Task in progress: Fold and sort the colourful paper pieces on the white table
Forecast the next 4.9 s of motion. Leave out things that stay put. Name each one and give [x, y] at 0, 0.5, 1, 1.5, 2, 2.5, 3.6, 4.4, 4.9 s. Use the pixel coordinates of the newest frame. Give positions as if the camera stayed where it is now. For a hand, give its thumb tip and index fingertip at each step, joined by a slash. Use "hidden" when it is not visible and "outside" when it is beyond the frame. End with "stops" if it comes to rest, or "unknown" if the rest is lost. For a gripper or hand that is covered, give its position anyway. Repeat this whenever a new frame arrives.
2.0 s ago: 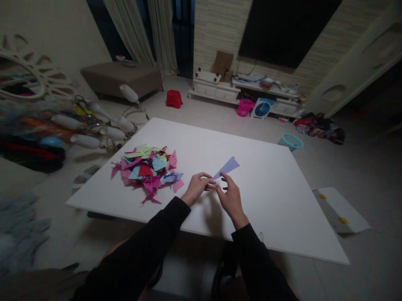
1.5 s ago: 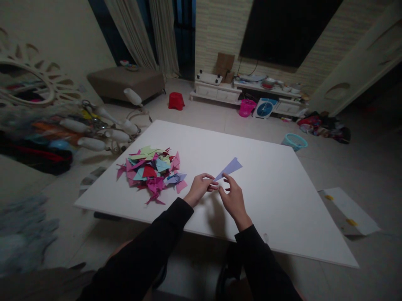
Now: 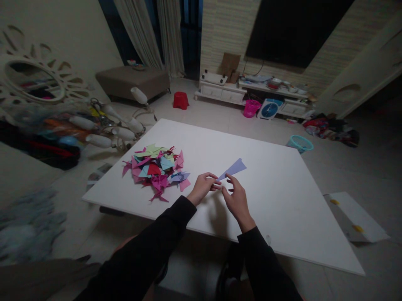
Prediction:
lavender paper airplane: [234, 168] [234, 169] [235, 168] [235, 169] [234, 171] [228, 170] [227, 174] [217, 163] [225, 164]
left hand: [217, 181]/[217, 179] [217, 180]/[217, 178] [219, 180]/[215, 177] [221, 179]/[218, 176] [219, 182]/[215, 178] [210, 173]/[207, 171] [209, 179]/[209, 174] [208, 178]/[209, 174] [195, 168]/[195, 165]
right hand: [225, 187]/[225, 174] [225, 186]/[225, 174] [225, 187]/[228, 172] [225, 186]/[227, 173] [230, 185]/[231, 174] [228, 182]/[228, 173] [230, 178]/[228, 175] [216, 163]/[216, 164] [177, 157]/[182, 165]

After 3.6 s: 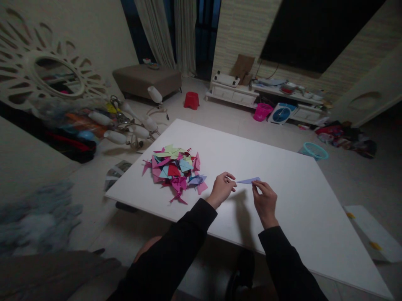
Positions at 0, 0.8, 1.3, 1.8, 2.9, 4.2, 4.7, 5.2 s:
lavender paper airplane: [249, 181] [234, 167] [242, 169] stops
pink paper airplane: [197, 162] [197, 162] [197, 162] [212, 158] [241, 190] [242, 196] [242, 192] [238, 196]
left hand: [234, 185]/[235, 180] [234, 184]/[235, 181] [222, 173]/[222, 170] [214, 166]/[213, 164] [245, 188]/[247, 187] [249, 189]/[246, 184] [247, 186]/[246, 184] [246, 185]/[243, 188]
right hand: [254, 185]/[250, 182] [234, 168]/[233, 169] [197, 159]/[201, 167] [216, 164]/[217, 171] [249, 185]/[249, 189] [253, 192]/[254, 188] [252, 186]/[251, 186] [247, 190]/[244, 192]

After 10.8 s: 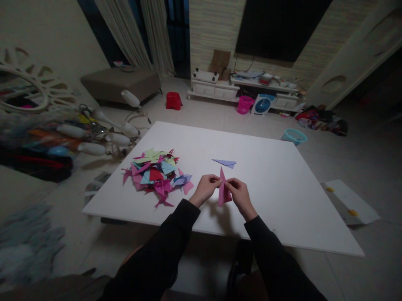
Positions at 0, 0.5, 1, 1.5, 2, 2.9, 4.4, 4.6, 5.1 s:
pink paper airplane: [224, 189] [225, 189] [226, 190] [225, 189] [225, 190] [225, 191] [222, 163] [221, 162] [215, 160]
left hand: [224, 182]/[223, 183] [228, 180]/[224, 183] [228, 181]/[224, 184] [227, 181]/[224, 183] [227, 182]/[224, 184] [227, 182]/[224, 185] [213, 180]/[217, 178] stops
right hand: [225, 182]/[225, 185] [226, 183]/[226, 185] [226, 182]/[226, 185] [226, 182]/[225, 185] [226, 183]/[225, 186] [226, 183]/[226, 186] [220, 164]/[220, 163] [220, 162]/[220, 162] [215, 160]/[214, 160]

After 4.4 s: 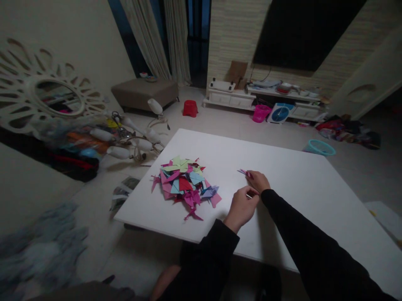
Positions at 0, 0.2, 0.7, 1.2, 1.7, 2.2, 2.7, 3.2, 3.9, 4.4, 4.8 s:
pink paper airplane: [249, 175] [247, 173] [241, 171] [247, 170] [251, 172] stops
teal paper airplane: [196, 178] [196, 178] [196, 178] [196, 178] [196, 178] [196, 178] [219, 181] [274, 213] [287, 196] [283, 191] [283, 186]
left hand: [257, 197]/[260, 195] [256, 196]/[260, 195] [255, 196]/[259, 194] [254, 195]/[258, 194] [254, 194]/[258, 193] [247, 190]/[250, 188] [240, 186]/[245, 184] [256, 210]/[260, 208] [295, 204]/[280, 199] [287, 203]/[274, 196] [288, 204]/[273, 194]
right hand: [248, 176]/[247, 175] [248, 174]/[247, 173] [243, 171]/[241, 171] [248, 170]/[247, 167] [236, 170]/[236, 168] [202, 178]/[204, 181] [236, 186]/[236, 188] [287, 212]/[292, 216] [290, 197]/[290, 199] [287, 194]/[285, 197] [285, 192]/[281, 194]

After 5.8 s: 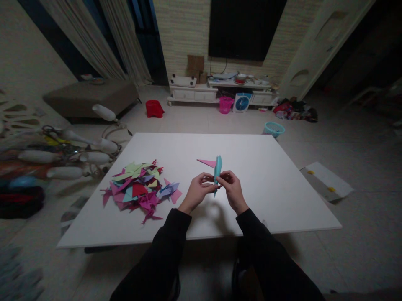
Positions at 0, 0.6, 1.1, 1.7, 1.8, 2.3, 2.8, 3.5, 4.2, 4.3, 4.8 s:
left hand: [220, 186]/[213, 179] [217, 187]/[210, 180] [217, 188]/[210, 180] [216, 186]/[209, 179] [216, 185]/[209, 179] [216, 186]/[209, 182] [214, 184]/[210, 180] [217, 191]/[214, 182] [207, 180]/[207, 179] [208, 182]/[208, 182] [210, 185]/[209, 184]

